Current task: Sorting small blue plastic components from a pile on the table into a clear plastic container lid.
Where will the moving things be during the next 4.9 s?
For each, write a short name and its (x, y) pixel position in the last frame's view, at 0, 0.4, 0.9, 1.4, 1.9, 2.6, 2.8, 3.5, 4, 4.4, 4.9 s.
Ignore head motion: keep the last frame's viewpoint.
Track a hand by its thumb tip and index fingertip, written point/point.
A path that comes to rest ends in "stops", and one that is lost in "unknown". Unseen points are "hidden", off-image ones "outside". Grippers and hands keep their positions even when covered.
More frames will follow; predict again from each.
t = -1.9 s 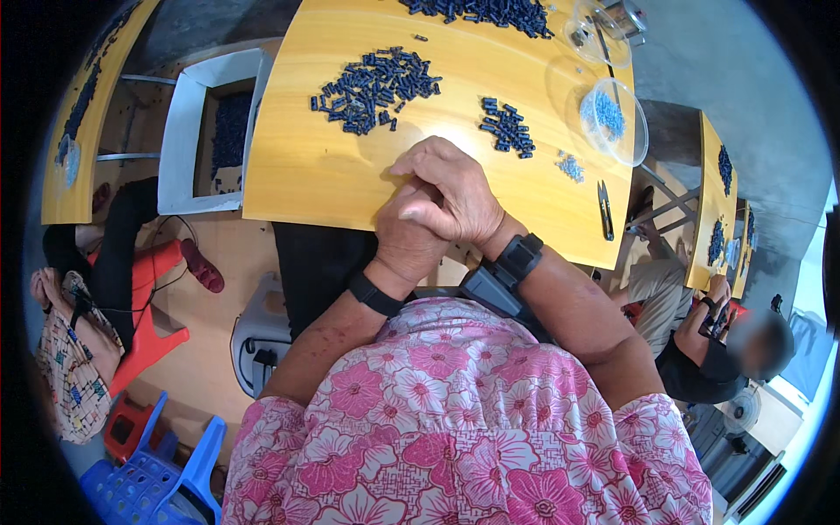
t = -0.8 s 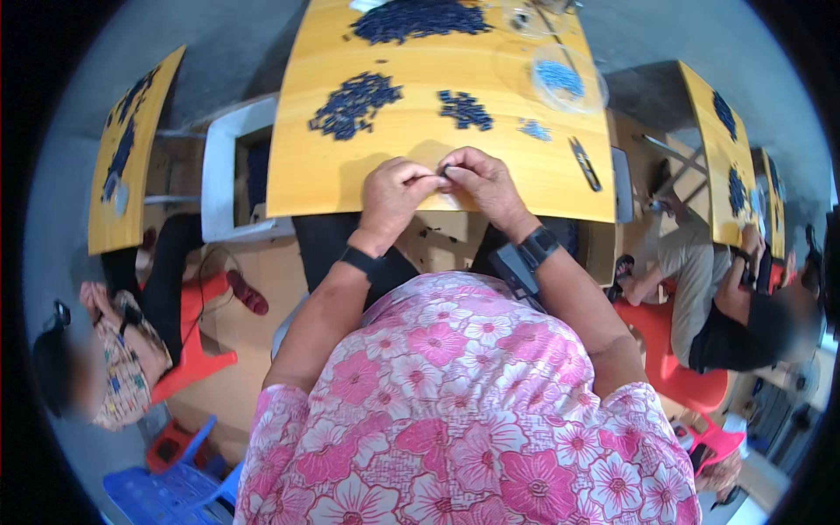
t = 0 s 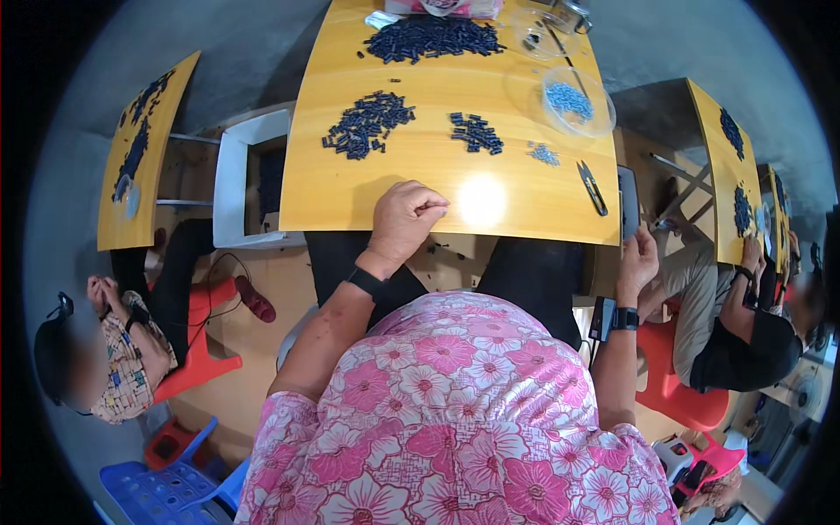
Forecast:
dark blue plastic tube: (496, 151) (496, 151) (485, 157) (476, 162) (485, 172) (462, 190) (462, 190) (465, 192) (465, 195) stops
left hand: (438, 208)/(437, 205) (441, 204)/(441, 205) (443, 208)/(443, 210) (443, 206)/(442, 208) (441, 205)/(440, 205) (459, 200)/(451, 195) (459, 199)/(451, 194) (459, 197)/(459, 192) (458, 200)/(456, 193) (453, 204)/(449, 199) (454, 205)/(451, 199)
right hand: (629, 231)/(632, 225) (535, 190)/(529, 181) (489, 161)/(488, 152) (485, 166)/(484, 160) (487, 182)/(488, 175) (469, 195)/(470, 188) (470, 196)/(471, 190) (469, 203)/(474, 195) (468, 205)/(467, 192) (464, 206)/(462, 195) (535, 172)/(531, 162)

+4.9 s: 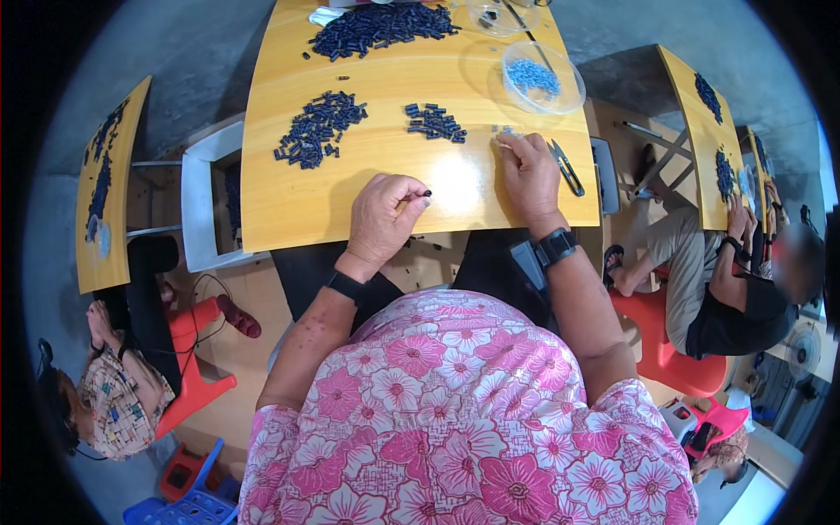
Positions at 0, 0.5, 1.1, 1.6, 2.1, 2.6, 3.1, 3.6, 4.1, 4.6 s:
right hand: (506, 158)/(500, 147) (498, 145)/(498, 142) (494, 170)/(485, 160) (490, 178)/(474, 165) (459, 182)/(453, 169) (443, 186)/(440, 179) (443, 191)/(436, 178) (439, 203)/(419, 184) (450, 195)/(445, 172) (452, 201)/(439, 182)

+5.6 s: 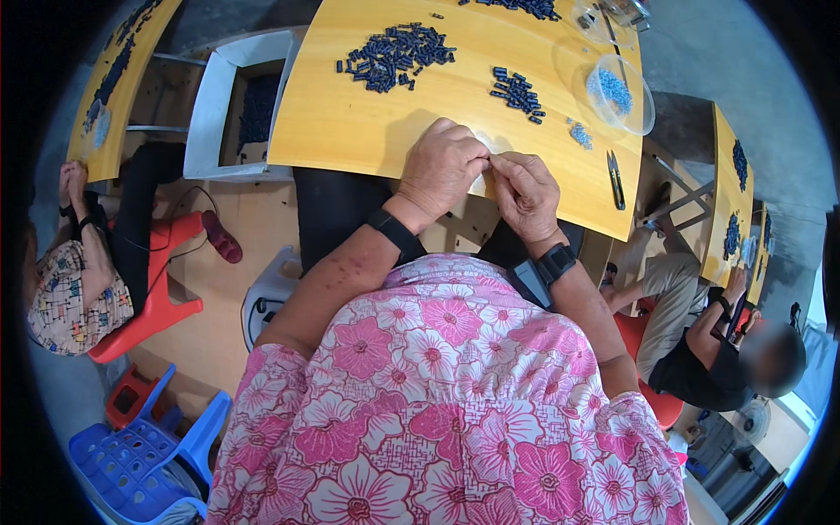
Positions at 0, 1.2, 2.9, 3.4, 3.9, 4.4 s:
dark blue plastic cap: hidden hidden (416, 89) (420, 91) (491, 121) (496, 123)
left hand: (482, 159)/(481, 157) (491, 171)/(485, 163) (487, 180)/(487, 164) (489, 180)/(485, 165) (490, 168)/(485, 164) (487, 164)/(481, 161)
right hand: (498, 176)/(494, 160) (511, 158)/(504, 148) (429, 91)/(427, 85) (434, 90)/(433, 87) (491, 129)/(495, 125) (514, 136)/(512, 129)

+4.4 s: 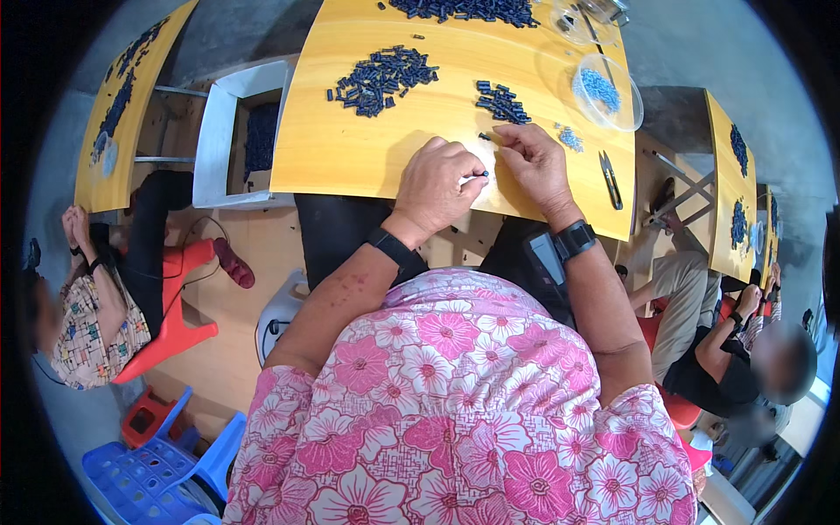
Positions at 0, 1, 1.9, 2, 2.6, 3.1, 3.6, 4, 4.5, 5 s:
dark blue plastic cap: (484, 136) hidden (502, 165) (500, 166) (499, 168) (492, 171) (493, 171) (492, 171) hidden hidden
right hand: (504, 148)/(500, 140) (509, 153)/(503, 143) (507, 159)/(498, 153) (506, 161)/(498, 155) (504, 162)/(496, 157) (498, 167)/(490, 162) (498, 170)/(492, 164) (497, 170)/(491, 165) (494, 184)/(490, 170) (495, 179)/(489, 165)

